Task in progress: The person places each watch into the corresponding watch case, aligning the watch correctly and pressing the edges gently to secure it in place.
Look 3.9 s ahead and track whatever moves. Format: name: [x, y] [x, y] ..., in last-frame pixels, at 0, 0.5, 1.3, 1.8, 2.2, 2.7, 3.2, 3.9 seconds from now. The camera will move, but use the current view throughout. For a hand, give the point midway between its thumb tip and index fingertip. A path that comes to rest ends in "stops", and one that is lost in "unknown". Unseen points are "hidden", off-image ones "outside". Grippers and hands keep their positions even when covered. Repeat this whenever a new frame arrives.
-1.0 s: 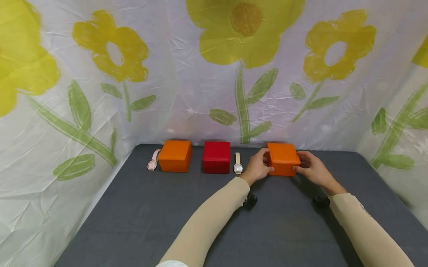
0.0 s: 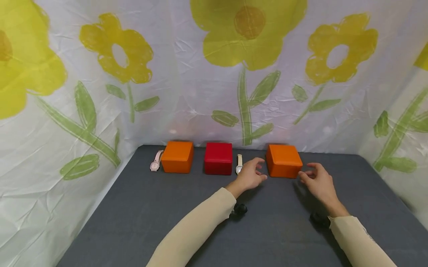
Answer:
left hand: [262, 168] [242, 171] [214, 163] [206, 158] [206, 158] [206, 159] [204, 162] [203, 166]
right hand: [298, 168] [275, 171] [240, 165] [227, 160] [225, 158] [225, 159] [224, 162] [224, 166]

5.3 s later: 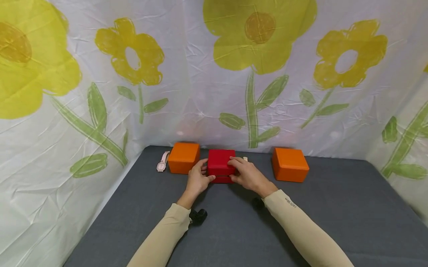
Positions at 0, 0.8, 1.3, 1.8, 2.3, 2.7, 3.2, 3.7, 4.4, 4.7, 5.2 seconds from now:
cream strap wristwatch: [245, 159] [245, 159] [245, 159] [245, 159] [245, 159] [245, 159] [245, 159] [245, 159] [245, 159] [245, 159] [249, 169]
left hand: [208, 166] [207, 167] [209, 171] [209, 171] [209, 171] [209, 171] [209, 171] [209, 170] [211, 167] [215, 166] [217, 167]
right hand: [225, 170] [225, 169] [225, 163] [224, 156] [224, 145] [225, 139] [225, 137] [227, 137] [236, 151] [237, 157] [238, 163]

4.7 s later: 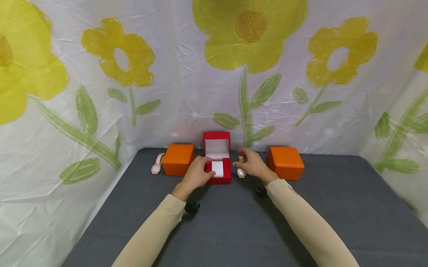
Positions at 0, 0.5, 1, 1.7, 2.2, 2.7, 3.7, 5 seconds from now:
cream strap wristwatch: [241, 172] [241, 171] [240, 171] [239, 169] [238, 170] [237, 168] [236, 167] [232, 167]
left hand: [210, 166] [212, 168] [214, 168] [215, 165] [214, 164] [212, 161] [219, 167] [218, 164]
right hand: [232, 157] [234, 164] [234, 166] [233, 170] [234, 169] [233, 168] [233, 165] [227, 169]

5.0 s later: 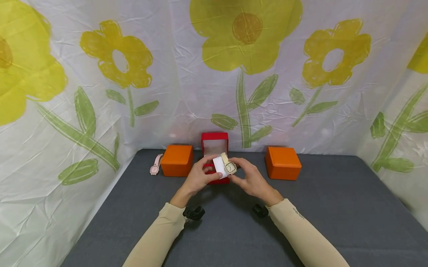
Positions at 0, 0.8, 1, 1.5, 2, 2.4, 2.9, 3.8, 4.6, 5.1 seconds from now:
cream strap wristwatch: [230, 167] [231, 167] [231, 167] [231, 165] [230, 170] [230, 175] stops

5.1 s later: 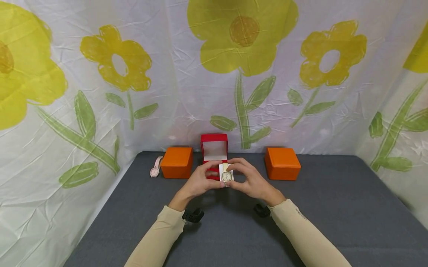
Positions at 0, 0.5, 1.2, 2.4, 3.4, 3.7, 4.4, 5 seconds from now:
cream strap wristwatch: [227, 177] [229, 173] [226, 172] [215, 165] [215, 166] [215, 166] [215, 170] [215, 170]
white watch cushion: [225, 173] [226, 175] [226, 175] [215, 169] stops
left hand: [220, 172] [221, 173] [218, 173] [210, 169] [210, 169] [209, 169] [208, 170] [202, 173]
right hand: [223, 177] [224, 173] [225, 175] [215, 169] [214, 170] [214, 170] [221, 157] [218, 140]

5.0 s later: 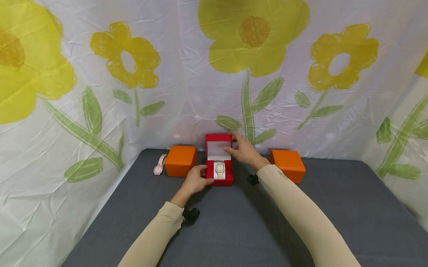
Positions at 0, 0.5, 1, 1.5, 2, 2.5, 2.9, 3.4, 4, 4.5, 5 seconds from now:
red watch box: [219, 162] [219, 162] [219, 163] [219, 164] [219, 166] [219, 168] [219, 169] [219, 166] [220, 167] [222, 167] [231, 162]
left hand: [206, 172] [206, 172] [206, 172] [205, 167] [205, 166] [205, 167] [205, 170] [206, 170] [205, 170] [207, 169] [217, 163]
right hand: [223, 140] [221, 139] [221, 142] [222, 148] [222, 154] [223, 161] [224, 169] [224, 172] [226, 164] [228, 165] [237, 161]

